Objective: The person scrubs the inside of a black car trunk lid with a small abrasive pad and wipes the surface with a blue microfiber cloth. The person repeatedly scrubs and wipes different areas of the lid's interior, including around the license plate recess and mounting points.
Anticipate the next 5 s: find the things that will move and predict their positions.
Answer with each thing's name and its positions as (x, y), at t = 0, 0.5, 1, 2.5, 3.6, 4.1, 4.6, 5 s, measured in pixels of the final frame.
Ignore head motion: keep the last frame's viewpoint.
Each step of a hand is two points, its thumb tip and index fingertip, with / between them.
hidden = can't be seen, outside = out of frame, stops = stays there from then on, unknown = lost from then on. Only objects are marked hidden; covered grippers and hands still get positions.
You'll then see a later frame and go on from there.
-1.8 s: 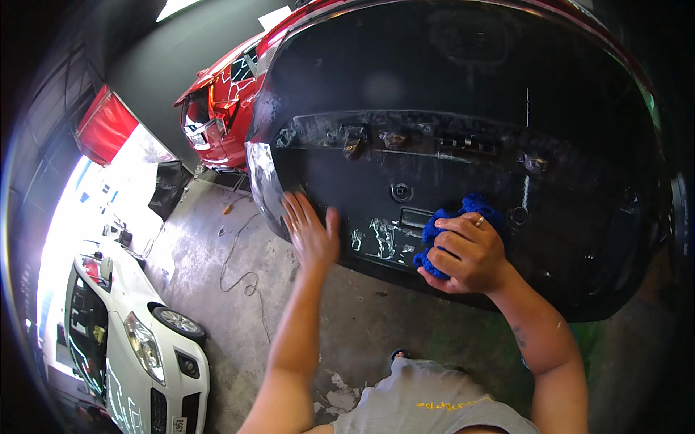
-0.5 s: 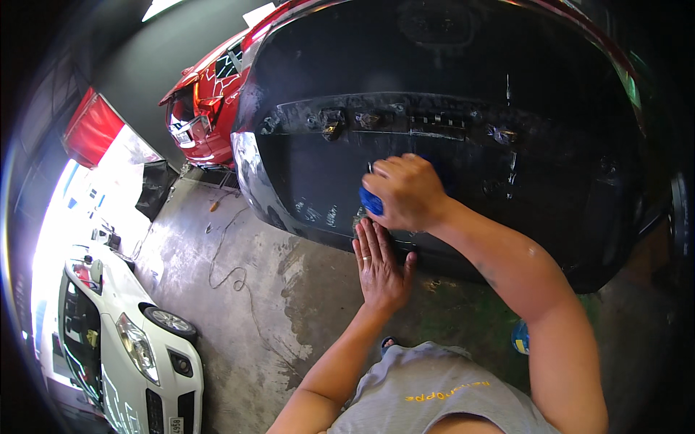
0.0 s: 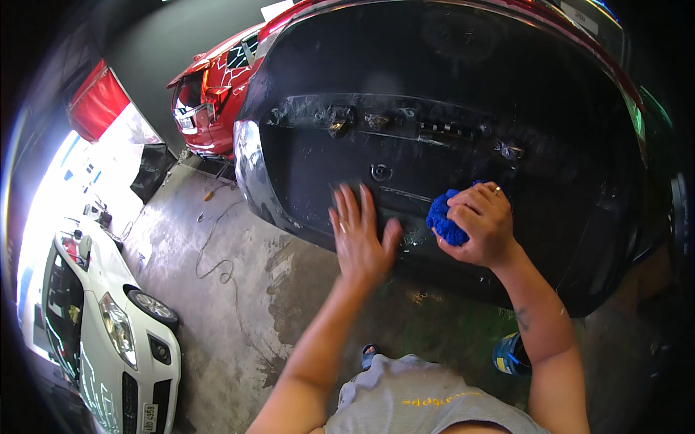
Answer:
blue microfiber cloth: (448, 217) (444, 215) (442, 214) (457, 212) (463, 216) (462, 218) (455, 220) (454, 217)
small gray abrasive pad: (347, 191) (364, 209) (327, 151) (249, 132) hidden (272, 185) (281, 215) (266, 161)
left hand: (396, 219)/(358, 185) (410, 245)/(369, 206) (373, 170)/(333, 144) (274, 145)/(251, 127) (291, 168)/(261, 153) (309, 209)/(275, 183) (312, 235)/(280, 204) (305, 186)/(269, 161)
right hand: (442, 232)/(452, 217) (437, 230)/(448, 217) (432, 230)/(445, 217) (449, 225)/(461, 213) (458, 230)/(470, 216) (455, 234)/(466, 219) (449, 236)/(461, 221) (445, 233)/(460, 219)

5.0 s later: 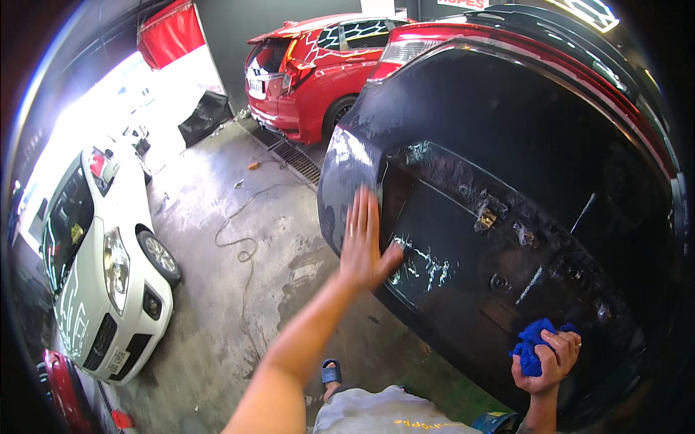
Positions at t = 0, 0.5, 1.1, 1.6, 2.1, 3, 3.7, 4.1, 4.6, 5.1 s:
blue microfiber cloth: (535, 345) (542, 343) (542, 336) (538, 336) (546, 338) (548, 338) (550, 339) (549, 339) (502, 331) (490, 323)
small gray abrasive pad: (367, 195) hidden hidden (338, 140) (335, 168) (330, 214) (335, 231) (354, 253) (379, 283) (427, 322)
left hand: (404, 246)/(370, 196) (406, 199)/(364, 167) (367, 128)/(338, 127) (369, 160)/(339, 141) (368, 219)/(333, 203) (362, 227)/(329, 209) (356, 269)/(338, 224) (382, 258)/(349, 215) (408, 314)/(377, 277) (463, 346)/(429, 319)
right hand: (521, 356)/(539, 350) (531, 349)/(548, 346) (531, 340)/(548, 340) (529, 342)/(545, 339) (540, 338)/(555, 334) (546, 336)/(559, 332) (544, 338)/(560, 336) (545, 337)/(560, 335) (491, 332)/(502, 329) (485, 329)/(495, 324)

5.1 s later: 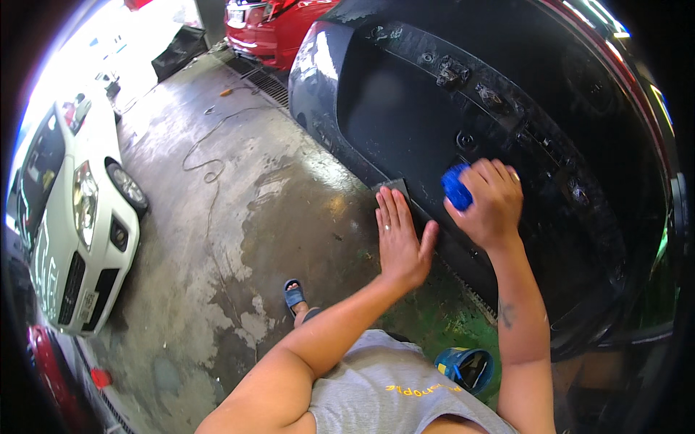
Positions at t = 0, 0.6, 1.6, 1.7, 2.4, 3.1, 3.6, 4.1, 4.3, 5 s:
blue microfiber cloth: (458, 187) (528, 287) (526, 287) (526, 288) (525, 288) (517, 295) (520, 293) stops
small gray abrasive pad: (391, 193) (352, 160) (358, 55) (360, 65) (353, 85) (401, 171) hidden hidden hidden (340, 81)
left hand: (430, 224)/(392, 190) (390, 169)/(344, 153) (379, 98)/(360, 59) (377, 112)/(360, 70) (384, 119)/(354, 87) (422, 211)/(407, 159) (431, 132)/(396, 96) (416, 105)/(386, 78) (414, 121)/(392, 87) (375, 108)/(344, 81)
right hand: (453, 196)/(463, 185) (520, 288)/(532, 289) (517, 293)/(532, 294) (517, 295)/(531, 295) (513, 294)/(527, 296) (503, 308)/(518, 307) (505, 305)/(522, 304) (506, 302)/(522, 304) (507, 304)/(523, 305) (511, 304)/(526, 305)

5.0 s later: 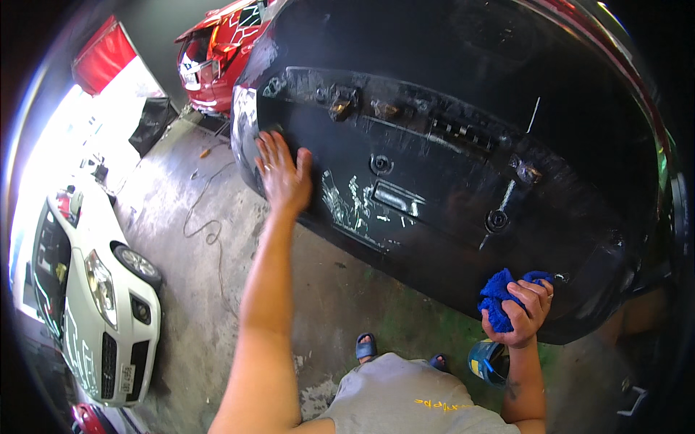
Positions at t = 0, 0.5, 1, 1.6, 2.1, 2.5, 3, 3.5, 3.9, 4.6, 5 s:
blue microfiber cloth: (503, 298) (497, 293) (594, 279) (596, 288) (596, 286) (597, 284) (598, 281) (600, 282) (603, 282) (536, 246) (617, 276)
small gray abrasive pad: (270, 138) (308, 167) (355, 206) (409, 253) (449, 289) (400, 269) (389, 260) (345, 242) (359, 241) (481, 262) (508, 219)
left hand: (308, 153)/(276, 135) (399, 231)/(353, 212) (404, 214)/(357, 198) (432, 236)/(381, 228) (474, 291)/(430, 277) (448, 274)/(394, 263) (431, 265)/(377, 248) (390, 252)/(339, 234) (397, 254)/(346, 229) (465, 322)/(481, 270) (508, 298)/(506, 229)
right hand: (491, 309)/(506, 307) (488, 307)/(502, 306) (580, 292)/(595, 289) (589, 293)/(602, 294) (590, 293)/(602, 290) (593, 289)/(603, 287) (595, 287)/(606, 284) (602, 286)/(612, 284) (601, 280)/(614, 275) (530, 254)/(549, 243) (610, 273)/(627, 269)

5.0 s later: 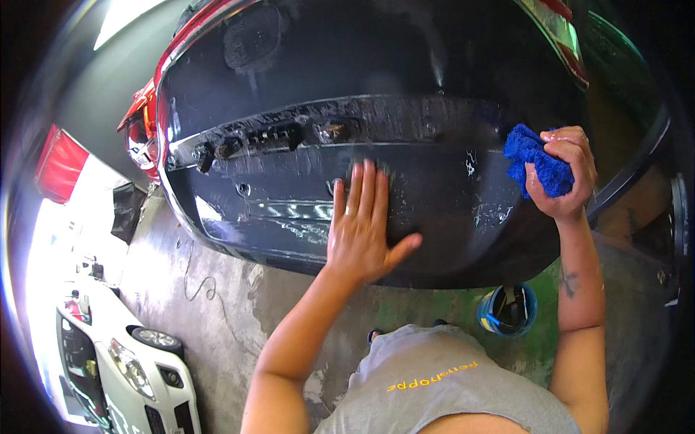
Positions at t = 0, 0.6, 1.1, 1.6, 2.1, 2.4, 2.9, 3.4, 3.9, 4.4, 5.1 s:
blue microfiber cloth: (539, 163) (535, 168) (534, 167) (530, 170) (529, 156) (550, 90) (553, 95) stops
small gray abrasive pad: (370, 171) (361, 218) (379, 250) (354, 259) (409, 247) (450, 208) (446, 244) (438, 220) (461, 177) (478, 162) (404, 257)
left hand: (417, 248)/(375, 181) (410, 272)/(364, 219) (409, 301)/(379, 251) (368, 306)/(376, 262) (430, 300)/(425, 243) (475, 275)/(456, 210) (469, 293)/(455, 235) (469, 272)/(443, 214) (499, 252)/(458, 184) (513, 245)/(478, 176) (406, 287)/(421, 260)
right hand: (529, 164)/(547, 147) (522, 177)/(543, 155) (518, 183)/(540, 154) (513, 182)/(536, 156) (512, 157)/(536, 131) (539, 90)/(553, 81) (546, 97)/(560, 83) (543, 91)/(560, 80) (545, 98)/(557, 84) stops

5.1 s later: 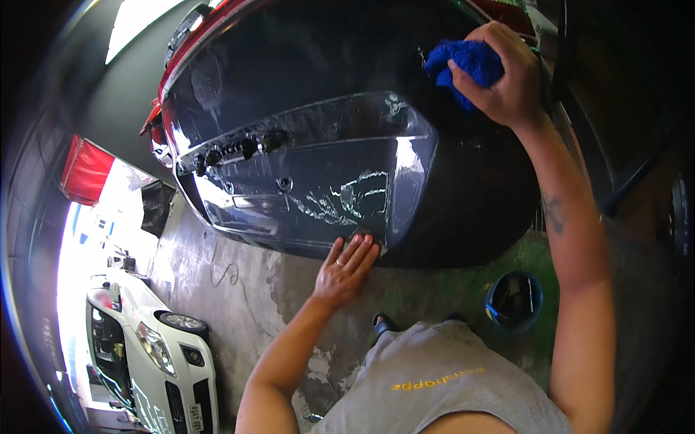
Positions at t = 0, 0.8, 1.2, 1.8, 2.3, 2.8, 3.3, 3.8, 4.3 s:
blue microfiber cloth: (464, 68) (286, 187) (325, 190) (403, 145) (312, 63) (319, 69) stops
small gray abrasive pad: (364, 241) (281, 178) (358, 163) (454, 240) (382, 195) (349, 180) (340, 176) (413, 160) (383, 174)
left hand: (368, 269)/(377, 244) (268, 184)/(255, 156) (331, 219)/(323, 186) (404, 170)/(408, 153) (321, 80)/(305, 56) (336, 90)/(339, 77) (342, 90)/(341, 71) (342, 89)/(342, 69) (344, 89)/(345, 67)
right hand: (455, 69)/(472, 47) (278, 193)/(281, 171) (369, 181)/(373, 165) (479, 263)/(477, 245) (382, 194)/(386, 201) (353, 185)/(352, 160) (355, 191)/(363, 155) (388, 175)/(404, 139) (378, 187)/(386, 151)

